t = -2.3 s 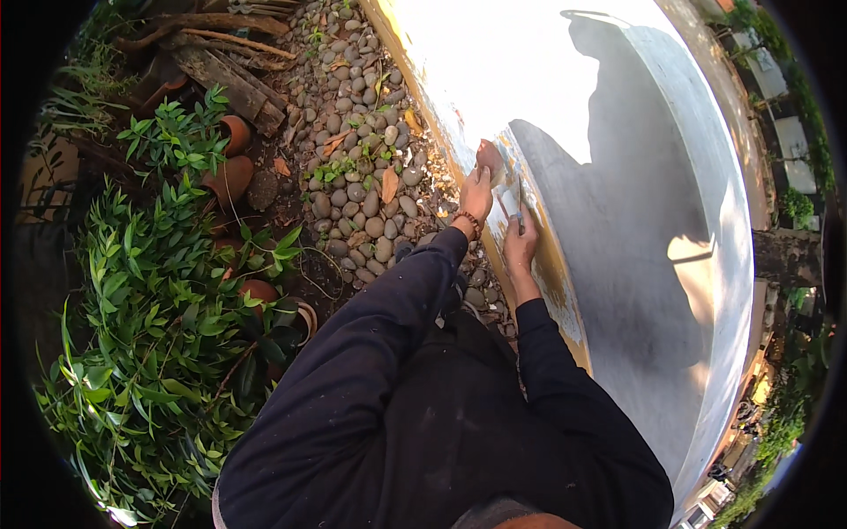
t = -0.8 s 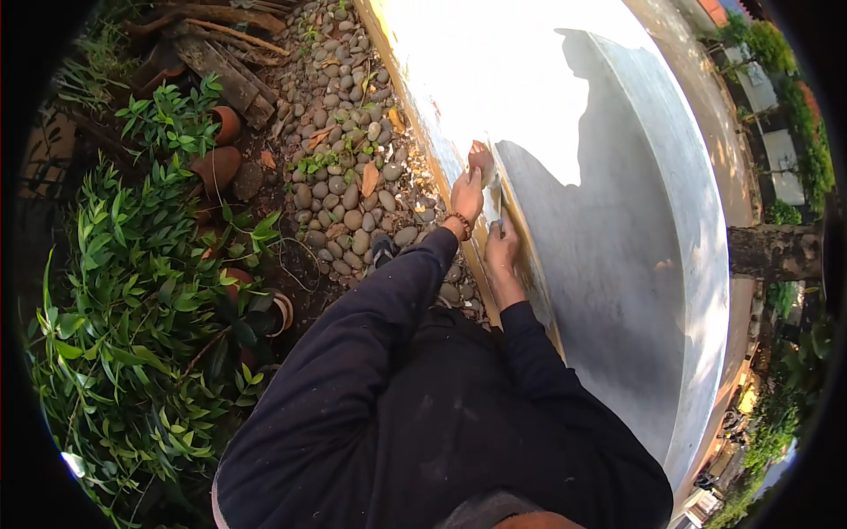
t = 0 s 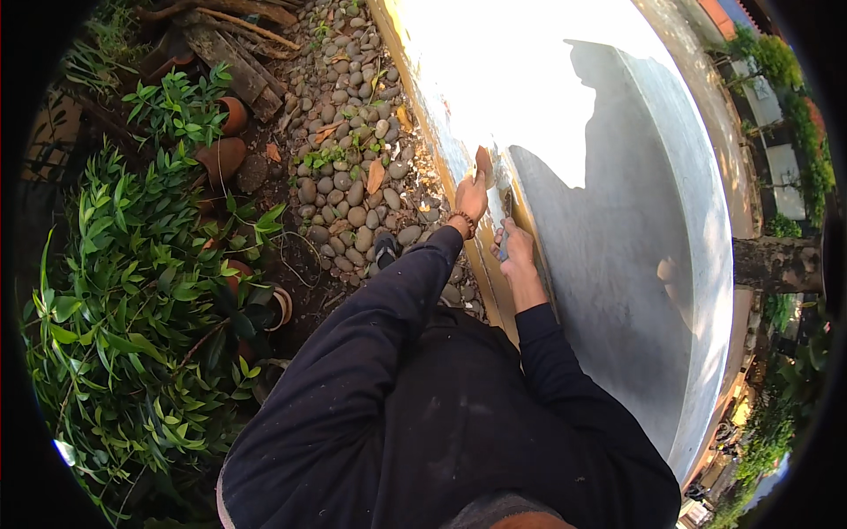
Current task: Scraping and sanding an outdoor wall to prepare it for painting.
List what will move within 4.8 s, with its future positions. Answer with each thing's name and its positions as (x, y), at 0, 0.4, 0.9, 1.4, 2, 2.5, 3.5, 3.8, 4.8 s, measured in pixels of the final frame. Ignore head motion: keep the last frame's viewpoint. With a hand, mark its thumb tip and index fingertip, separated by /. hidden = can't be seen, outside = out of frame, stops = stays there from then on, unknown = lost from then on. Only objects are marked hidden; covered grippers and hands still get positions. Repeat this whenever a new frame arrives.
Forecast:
folded reddish sandpaper: (483, 165) (483, 166) (470, 172) (467, 166) (451, 135) (451, 150) (441, 166) (445, 151) (456, 110)
paint scraper with blue-grey handle: (507, 222) (501, 194) (494, 200) (506, 199) (494, 151) (466, 144) (458, 164) (466, 167) (475, 128)
left hand: (482, 168)/(478, 174) (482, 169)/(480, 178) (467, 180)/(468, 177) (464, 172)/(465, 167) (449, 144)/(447, 137) (473, 160)/(473, 166) (451, 165)/(456, 176) (448, 153)/(455, 169) (450, 100)/(455, 106)
right hand: (505, 215)/(498, 220) (503, 194)/(498, 197) (501, 197)/(500, 187) (503, 201)/(505, 190) (490, 152)/(491, 145) (466, 163)/(467, 149) (455, 198)/(461, 165) (463, 180)/(473, 160) (466, 128)/(472, 123)

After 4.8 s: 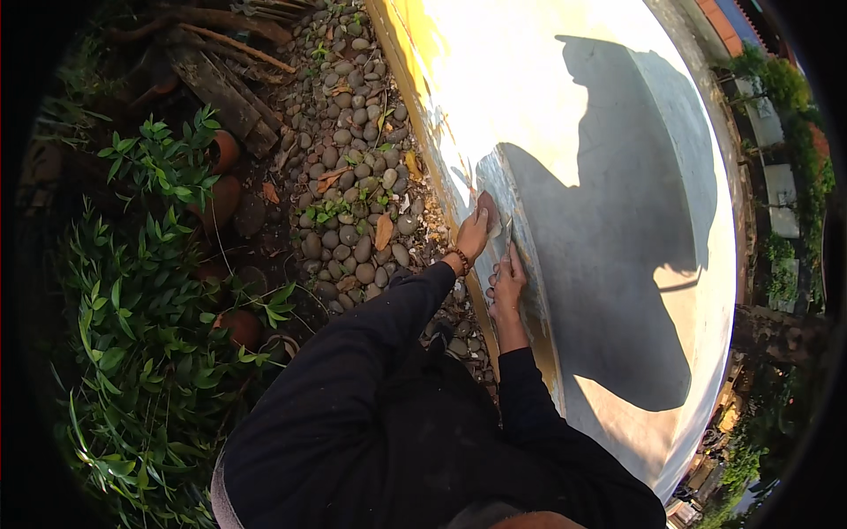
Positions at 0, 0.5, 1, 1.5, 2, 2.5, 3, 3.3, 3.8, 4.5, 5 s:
folded reddish sandpaper: (488, 212) (432, 190) (430, 176) (423, 308) (521, 465) (560, 511) (573, 452) (544, 423) (137, 488) outside (313, 349)
paint scraper with blue-grey handle: (510, 243) (491, 219) (474, 182) (472, 221) (469, 262) (472, 269) (470, 261) (469, 256) (467, 247) (489, 265) (484, 265)
left hand: (484, 204)/(486, 202) (428, 188)/(433, 196) (424, 184)/(433, 185) (442, 216)/(448, 185) (520, 499)/(529, 467) (554, 509)/(558, 497) (491, 454)/(492, 447) (455, 439)/(456, 434) (465, 508)/(463, 513) outside (303, 333)/(318, 320)
right hand: (501, 247)/(505, 234) (485, 226)/(492, 217) (476, 200)/(479, 190) (470, 268)/(475, 253) (462, 269)/(463, 253) (467, 281)/(468, 262) (467, 255)/(470, 238) (468, 244)/(472, 228) (463, 254)/(468, 239) (486, 281)/(489, 266) (482, 278)/(485, 263)

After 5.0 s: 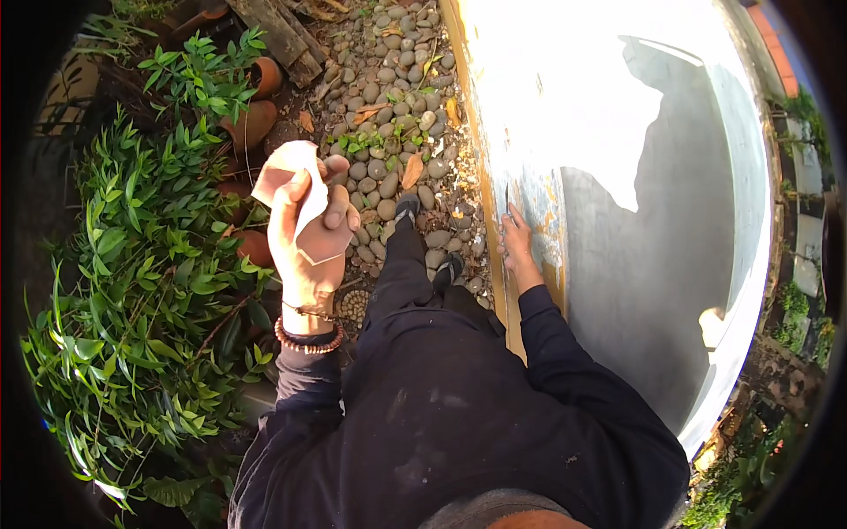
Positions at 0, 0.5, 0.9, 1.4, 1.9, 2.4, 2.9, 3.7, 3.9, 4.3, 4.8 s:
folded reddish sandpaper: (304, 198) (347, 158) (287, 118) (319, 9) outside outside outside outside outside outside outside
paint scraper with blue-grey handle: (508, 205) (506, 131) (512, 117) (484, 103) (451, 12) outside outside outside outside outside outside
left hand: (298, 177)/(318, 168) (343, 151)/(345, 154) (282, 111)/(285, 112) (314, 4)/(318, 10) outside outside outside outside outside outside outside
right hand: (504, 217)/(509, 204) (501, 139)/(509, 135) (508, 126)/(518, 124) (477, 102)/(487, 105) (445, 11)/(453, 13) outside outside outside outside outside outside

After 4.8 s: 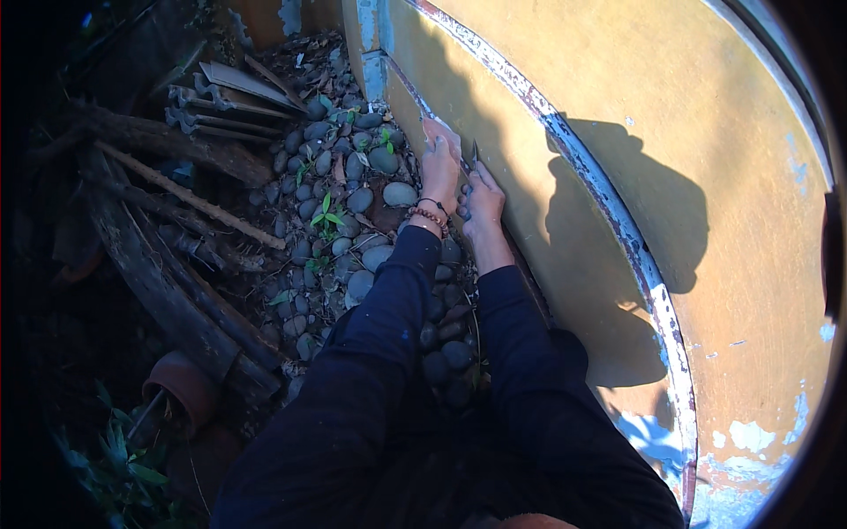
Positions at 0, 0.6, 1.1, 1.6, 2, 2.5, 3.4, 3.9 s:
folded reddish sandpaper: (442, 139) (459, 132) (449, 140) (442, 146) (416, 148) stops
paint scraper with blue-grey handle: (472, 164) (507, 203) (483, 222) (485, 239) (475, 202) (472, 198) (466, 189) (470, 187)
left hand: (441, 136)/(451, 140) (459, 136)/(469, 141) (447, 131)/(463, 142) (427, 139)/(448, 144) (402, 143)/(424, 148) (404, 143)/(425, 147) (409, 145)/(423, 148) (413, 142)/(430, 146)
right hand: (477, 184)/(483, 173) (505, 210)/(511, 198) (477, 233)/(488, 215) (486, 255)/(491, 247) (475, 216)/(476, 220) (474, 212)/(477, 211) (466, 201)/(469, 204) (467, 207)/(478, 190)

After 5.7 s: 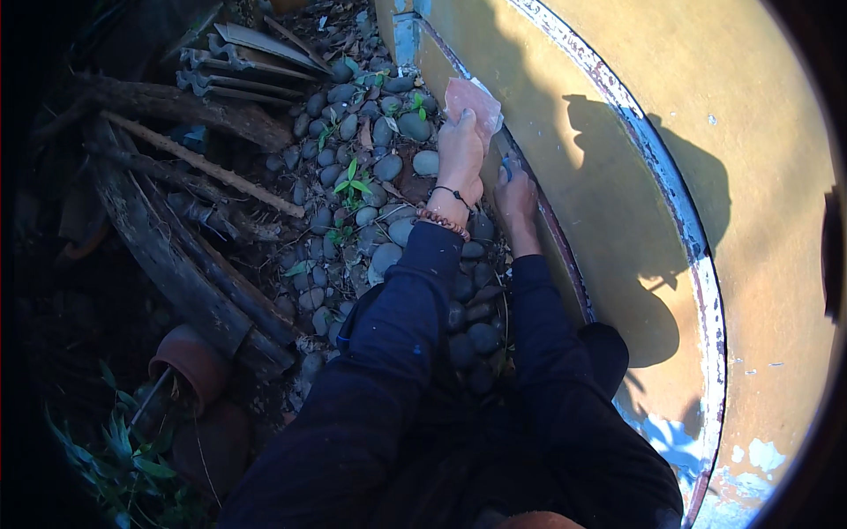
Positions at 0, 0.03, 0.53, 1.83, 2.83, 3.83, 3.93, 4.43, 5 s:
folded reddish sandpaper: (472, 108) (472, 109) (475, 111) (494, 113) (492, 113) (514, 98) (492, 66) (515, 83) (518, 84)
paint scraper with blue-grey handle: (506, 157) (502, 165) (528, 194) (531, 205) (521, 195) (512, 190) (517, 185) (515, 172) (518, 202)
left hand: (470, 109)/(480, 110) (469, 109)/(479, 111) (471, 110)/(476, 108) (488, 113)/(495, 113) (489, 114)/(497, 115) (506, 89)/(501, 94) (490, 73)/(486, 79) (522, 102)/(518, 91) (526, 103)/(525, 98)
right hand: (503, 172)/(511, 156) (503, 172)/(511, 157) (526, 198)/(531, 184) (531, 224)/(536, 224) (519, 213)/(531, 191) (506, 197)/(501, 210) (516, 191)/(508, 197) (511, 182)/(503, 188) (522, 203)/(510, 206)

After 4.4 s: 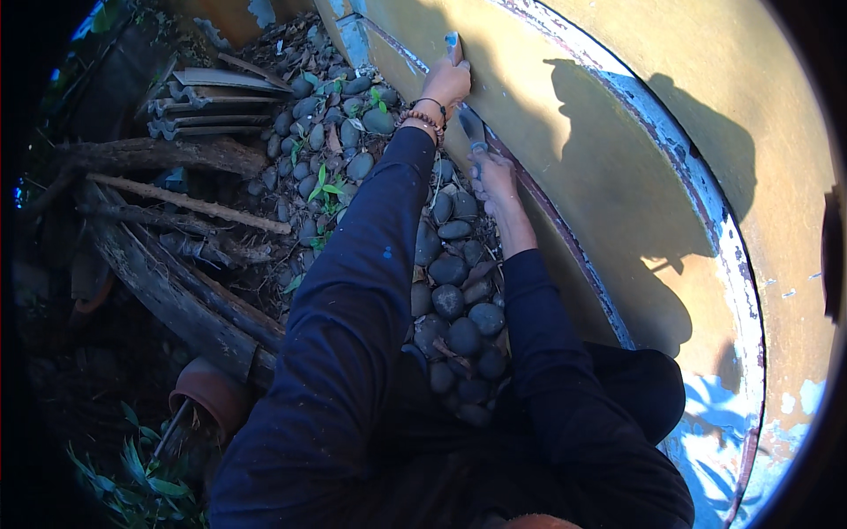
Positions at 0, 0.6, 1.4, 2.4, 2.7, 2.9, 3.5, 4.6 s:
folded reddish sandpaper: (454, 49) (457, 49) (462, 48) (463, 50) (463, 50) (464, 48) (464, 47) (429, 79)
paint scraper with blue-grey handle: (476, 138) (485, 166) (469, 187) (505, 159) (518, 180) (494, 153) (504, 160) (483, 159)
left hand: (465, 65)/(462, 57) (469, 65)/(469, 61) (470, 65)/(469, 70) (473, 63)/(470, 54) (474, 65)/(473, 48) (470, 64)/(471, 47) (472, 64)/(471, 50) (433, 83)/(431, 90)
right hand: (475, 148)/(469, 156) (490, 166)/(478, 173) (475, 213)/(479, 208) (518, 192)/(513, 158) (523, 211)/(516, 178) (508, 190)/(502, 158) (517, 198)/(514, 167) (486, 168)/(478, 180)

